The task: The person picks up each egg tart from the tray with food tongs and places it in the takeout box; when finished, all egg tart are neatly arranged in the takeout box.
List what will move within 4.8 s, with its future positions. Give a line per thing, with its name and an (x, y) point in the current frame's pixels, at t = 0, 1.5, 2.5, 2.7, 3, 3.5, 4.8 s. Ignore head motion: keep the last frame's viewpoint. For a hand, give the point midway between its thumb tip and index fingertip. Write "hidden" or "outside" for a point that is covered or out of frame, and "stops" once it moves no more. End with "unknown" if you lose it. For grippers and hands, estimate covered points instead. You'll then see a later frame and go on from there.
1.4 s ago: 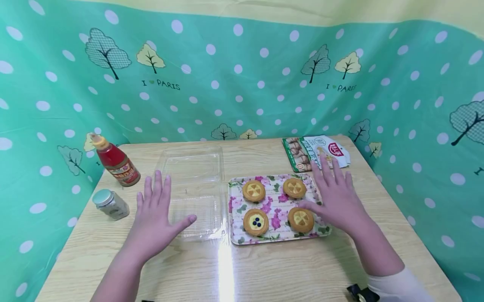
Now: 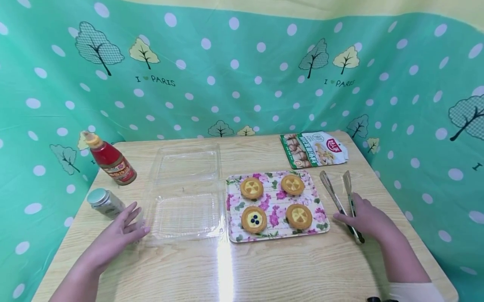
metal food tongs: (343, 205) (338, 179) (320, 195) (318, 194) (316, 193) (317, 191) (281, 176)
egg tart with yellow fruit pieces: (293, 185) (293, 185) (293, 185) (293, 185) (293, 185) (292, 183) (255, 170)
right hand: (344, 206) (352, 190) (331, 203) (330, 203) (329, 203) (330, 203) (294, 182)

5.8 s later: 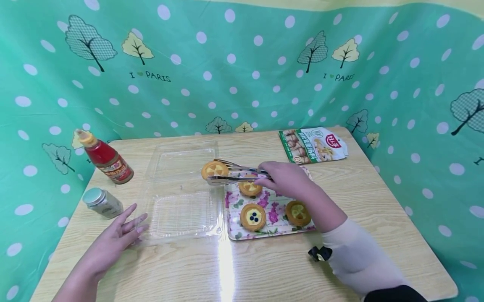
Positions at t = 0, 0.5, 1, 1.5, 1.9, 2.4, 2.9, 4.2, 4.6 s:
metal food tongs: (239, 174) (225, 176) (211, 179) (200, 186) (190, 191) (185, 197) (181, 198) (204, 193) (219, 180)
egg tart with yellow fruit pieces: (215, 172) (200, 176) (187, 182) (175, 190) (167, 196) (165, 202) stops
right hand: (254, 176) (240, 179) (226, 182) (215, 191) (206, 195) (201, 200) (196, 200) (216, 193) (236, 181)

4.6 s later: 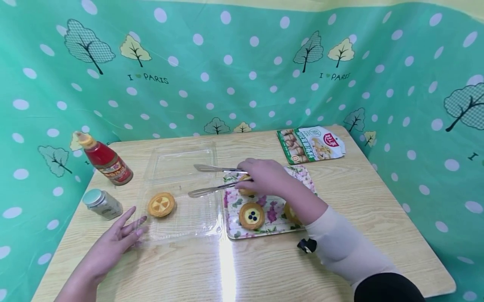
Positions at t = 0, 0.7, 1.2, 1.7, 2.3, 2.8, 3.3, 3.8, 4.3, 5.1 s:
metal food tongs: (217, 180) (262, 175) (271, 180) (274, 185) (274, 185) (274, 184) (269, 181) (259, 178) (242, 181) (213, 204)
egg tart with yellow fruit pieces: (247, 186) (247, 186) (247, 186) (247, 186) (249, 184) (250, 183) (244, 178) (234, 175) (217, 180) (189, 209)
right hand: (234, 180) (275, 176) (283, 183) (285, 188) (285, 192) (286, 190) (282, 187) (273, 180) (260, 188) (234, 208)

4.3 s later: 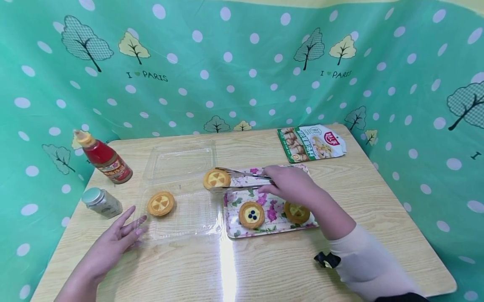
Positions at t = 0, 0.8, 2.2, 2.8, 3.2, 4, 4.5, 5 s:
metal food tongs: (242, 180) (212, 203) (194, 216) (197, 213) (208, 203) (253, 182) (276, 182) (297, 191)
egg tart with yellow fruit pieces: (216, 180) (188, 208) (173, 222) stops
right hand: (260, 187) (234, 207) (213, 216) (216, 212) (225, 203) (266, 182) (291, 186) (311, 197)

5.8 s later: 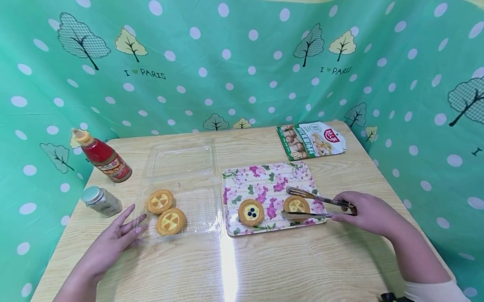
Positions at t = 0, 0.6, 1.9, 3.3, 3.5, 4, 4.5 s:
metal food tongs: (318, 206) (324, 211) (308, 195) (262, 176) (253, 176) (237, 179) (223, 185)
egg tart with yellow fruit pieces: (296, 208) (298, 208) (283, 191) (237, 174) (229, 174) (213, 179) (201, 186)
right hand: (332, 211) (337, 216) (320, 201) (275, 179) (266, 178) (248, 179) (235, 185)

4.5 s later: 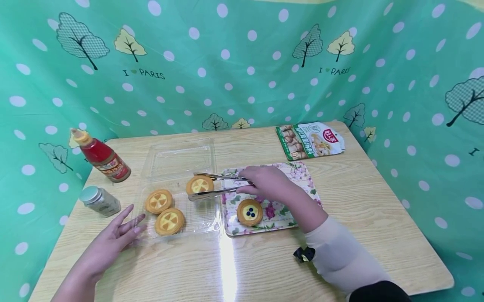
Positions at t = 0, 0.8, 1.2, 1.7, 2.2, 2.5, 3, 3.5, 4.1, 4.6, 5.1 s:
metal food tongs: (222, 185) (209, 188) (206, 190) (205, 191) (205, 193) (207, 192) (214, 185) (234, 177) (256, 185) (271, 201) (276, 209)
egg tart with yellow fruit pieces: (200, 186) (187, 191) (185, 193) (185, 195) stops
right hand: (234, 185) (222, 191) (219, 193) (217, 194) (218, 196) (219, 193) (227, 185) (248, 178) (270, 188) (281, 204) (287, 210)

